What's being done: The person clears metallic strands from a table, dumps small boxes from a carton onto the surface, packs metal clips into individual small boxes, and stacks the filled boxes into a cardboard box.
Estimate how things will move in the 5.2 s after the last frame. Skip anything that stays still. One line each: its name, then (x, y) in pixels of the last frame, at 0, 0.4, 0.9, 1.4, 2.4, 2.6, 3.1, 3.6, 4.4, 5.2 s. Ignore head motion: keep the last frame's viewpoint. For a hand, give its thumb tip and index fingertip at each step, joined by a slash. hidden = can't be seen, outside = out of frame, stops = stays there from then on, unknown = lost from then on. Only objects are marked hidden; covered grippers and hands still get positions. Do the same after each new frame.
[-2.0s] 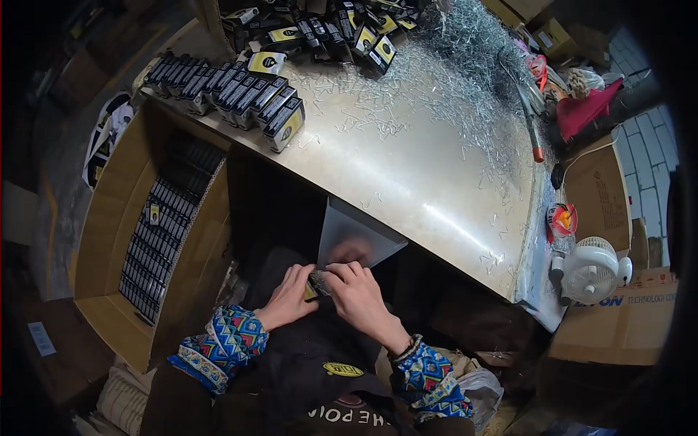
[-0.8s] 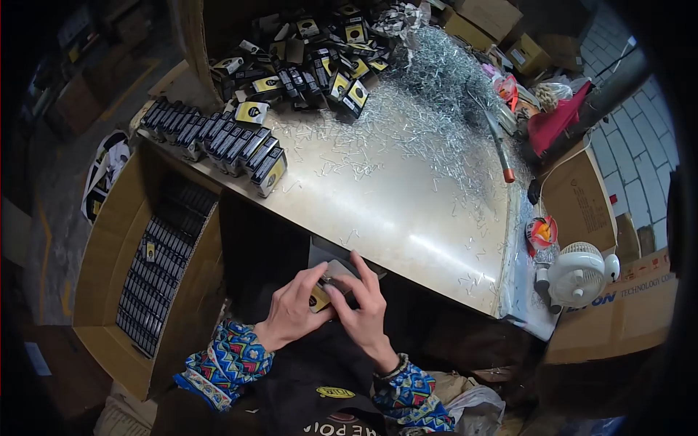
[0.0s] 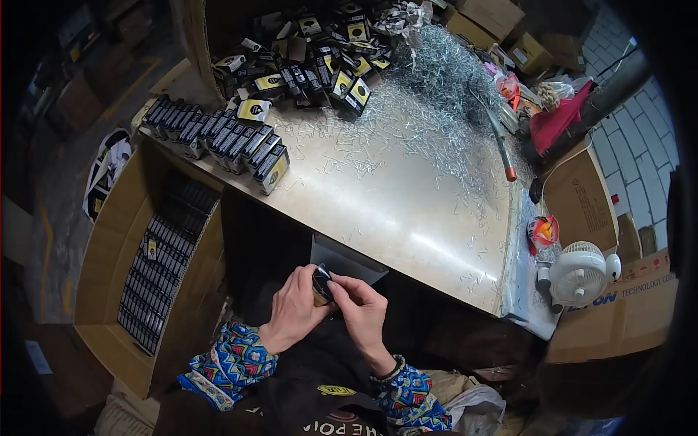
small black and yellow box: (322, 284) (316, 282) (373, 229) (297, 167) stops
small black and yellow box: (253, 110) (253, 110) (253, 110) (267, 81) (373, 204) (362, 191) (293, 310) (313, 320) (300, 312) (326, 279)
bunch of silver metal clips: hidden hidden hidden (391, 146) (412, 209) (402, 208) (360, 234) (326, 303) (302, 312) hidden
left hand: (326, 298)/(316, 267) (326, 299)/(313, 267) (360, 246)/(354, 215) (254, 113)/(266, 94) (355, 216)/(361, 183) (364, 213)/(355, 195) (293, 298)/(300, 292) (314, 312)/(318, 302) (306, 330)/(299, 292) (338, 303)/(324, 254)
right hand: (332, 291)/(331, 277) (325, 293)/(325, 275) (398, 247)/(405, 224) (375, 147)/(384, 131) (424, 192)/(434, 178) (403, 205)/(404, 189) (348, 221)/(354, 198) (352, 279)/(348, 262) (334, 314)/(332, 305) (354, 287)/(350, 280)

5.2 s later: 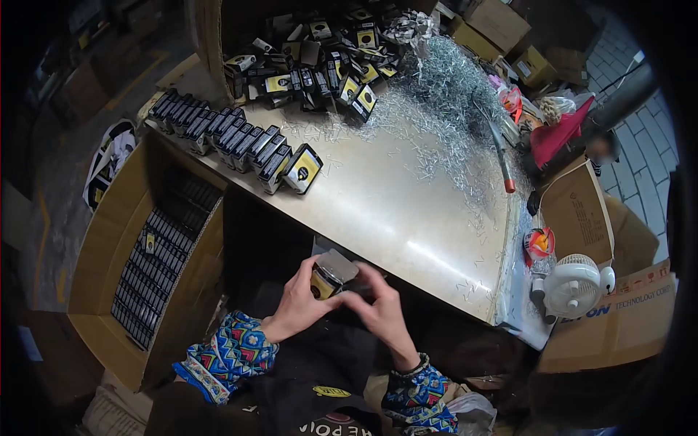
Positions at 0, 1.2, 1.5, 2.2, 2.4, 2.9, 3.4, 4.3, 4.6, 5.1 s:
small black and yellow box: (326, 280) (335, 288) (337, 287) (337, 285) (333, 283) (333, 280) (350, 216) (315, 185) stops
small black and yellow box: (278, 83) (278, 83) (278, 83) (278, 83) (278, 83) (278, 83) (278, 83) (296, 111) (284, 241) (296, 315)
bunch of silver metal clips: hidden hidden hidden hidden hidden hidden hidden (426, 198) (416, 206) (382, 214)
left hand: (337, 305)/(325, 256) (338, 303)/(336, 258) (337, 300)/(339, 264) (344, 296)/(336, 263) (341, 292)/(333, 260) (336, 289)/(330, 263) (350, 231)/(349, 204) (315, 88)/(303, 91) (286, 205)/(300, 206) (301, 303)/(305, 299)
right hand: (353, 290)/(350, 283) (343, 300)/(348, 282) (350, 289)/(352, 278) (360, 286)/(364, 269) (344, 288)/(346, 272) (341, 288)/(345, 273) (380, 263)/(386, 248) (411, 207)/(417, 187) (413, 221)/(414, 200) (376, 220)/(386, 195)

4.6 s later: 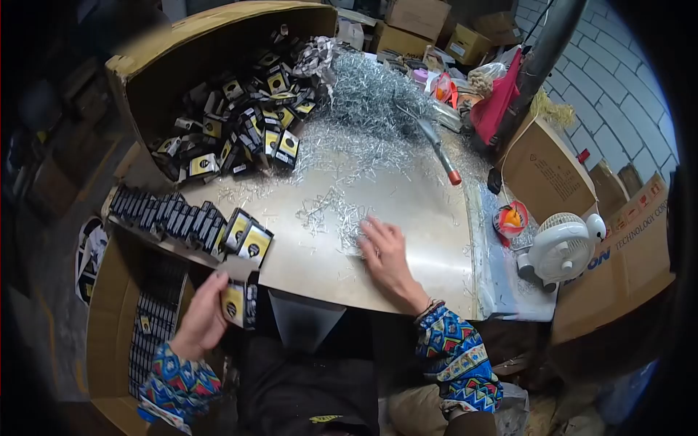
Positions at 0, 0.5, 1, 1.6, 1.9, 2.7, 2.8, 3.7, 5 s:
small black and yellow box: (239, 302) (284, 362) (293, 365) (291, 361) (281, 365) (288, 346) (292, 345) (292, 337) (295, 338)
bunch of silver metal clips: (354, 234) (324, 252) (289, 329) (295, 351) (283, 366) (287, 348) hidden hidden hidden
left hand: (224, 274)/(239, 270) (282, 350)/(286, 345) (290, 356)/(294, 350) (299, 365)/(294, 348) (289, 377)/(272, 347) (293, 359)/(279, 320) (292, 355)/(284, 320) (299, 349)/(285, 320) (297, 346)/(283, 319)
right hand: (354, 251)/(353, 229) (319, 260)/(323, 233) (300, 312)/(296, 287) (309, 340)/(293, 321) (297, 370)/(289, 357) (299, 350)/(294, 343) (301, 345)/(296, 337) (299, 333)/(299, 321) (300, 342)/(299, 333)

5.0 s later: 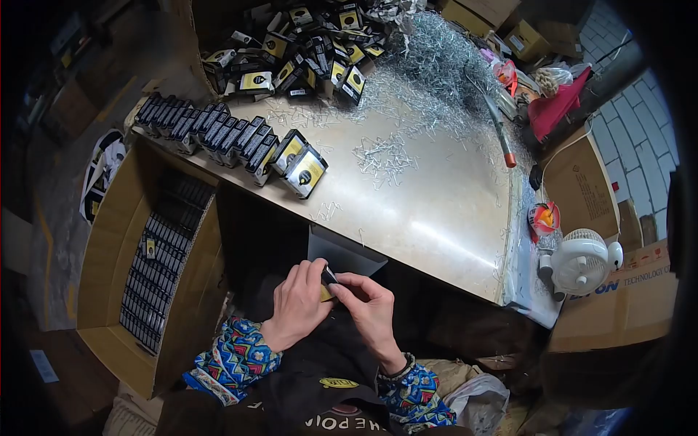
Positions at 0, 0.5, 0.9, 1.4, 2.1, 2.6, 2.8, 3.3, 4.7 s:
small black and yellow box: (327, 283) (334, 283) (296, 158) (302, 167) stops
small black and yellow box: (256, 81) (256, 81) (256, 81) (264, 82) (395, 197) (278, 264) (274, 289) (310, 314) (313, 290)
bunch of silver metal clips: (383, 158) (383, 158) (383, 158) (388, 135) (427, 174) (390, 179) (365, 201) (322, 275) hidden
left hand: (328, 293)/(322, 260) (337, 291)/(329, 262) (317, 162)/(318, 136) (258, 85)/(271, 61) (387, 212)/(387, 179) (269, 243)/(277, 240) (269, 274)/(275, 269) (310, 301)/(315, 296) (321, 305)/(305, 274)
right hand: (337, 289)/(336, 279) (344, 293)/(341, 282) (359, 214)/(359, 195) (368, 136)/(378, 117) (425, 178)/(426, 163) (391, 187)/(394, 164) (379, 184)/(387, 159) (331, 260)/(330, 235) (322, 298)/(322, 283)

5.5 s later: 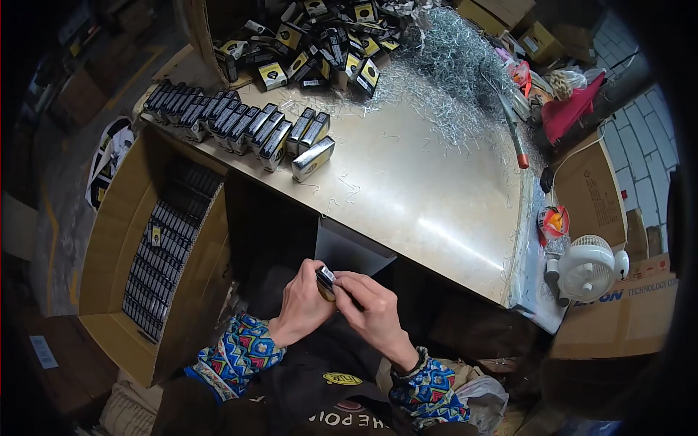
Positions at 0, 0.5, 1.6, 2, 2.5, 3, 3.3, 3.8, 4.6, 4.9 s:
small black and yellow box: (325, 282) (334, 160) stops
small black and yellow box: (368, 77) (368, 77) (383, 80) (396, 194) (373, 186) (366, 182) (366, 198) (309, 266) (316, 308) (317, 309)
bunch of silver metal clips: hidden hidden hidden (439, 150) (431, 151) (440, 161) (435, 159) (414, 183) (360, 204) (335, 271)
left hand: (338, 292)/(322, 270) (347, 180)/(352, 150) (362, 78)/(380, 63) (406, 217)/(404, 174) (390, 199)/(384, 172) (381, 193)/(375, 176) (361, 184)/(373, 178) (300, 238)/(317, 237) (318, 295)/(323, 287) (317, 298)/(321, 287)
right hand: (340, 295)/(337, 282) (391, 220)/(392, 204) (462, 111)/(463, 113) (443, 128)/(456, 122) (444, 132)/(449, 132) (466, 135)/(466, 129) (445, 173)/(447, 166) (424, 183)/(427, 169) (350, 220)/(362, 193) (365, 257)/(370, 230)

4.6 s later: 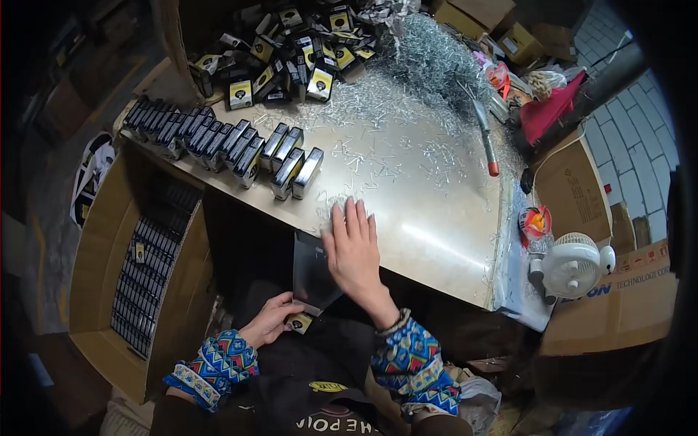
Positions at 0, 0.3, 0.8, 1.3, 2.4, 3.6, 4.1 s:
small black and yellow box: (299, 320) (300, 322) (294, 314) (291, 305) (310, 293) (316, 181) (316, 181)
bunch of silver metal clips: (335, 218) (311, 286) (300, 305) hidden hidden hidden hidden
left hand: (299, 308)/(304, 300) (298, 311)/(302, 300) (301, 327)/(299, 301) (300, 316)/(285, 281) (313, 305)/(306, 275) (285, 81)/(298, 69) (319, 57)/(320, 53)
right hand: (326, 234)/(337, 207) (341, 271)/(343, 244) (313, 312)/(305, 303) (304, 318)/(303, 303) (319, 298)/(319, 287) (354, 140)/(360, 118) (423, 177)/(430, 158)

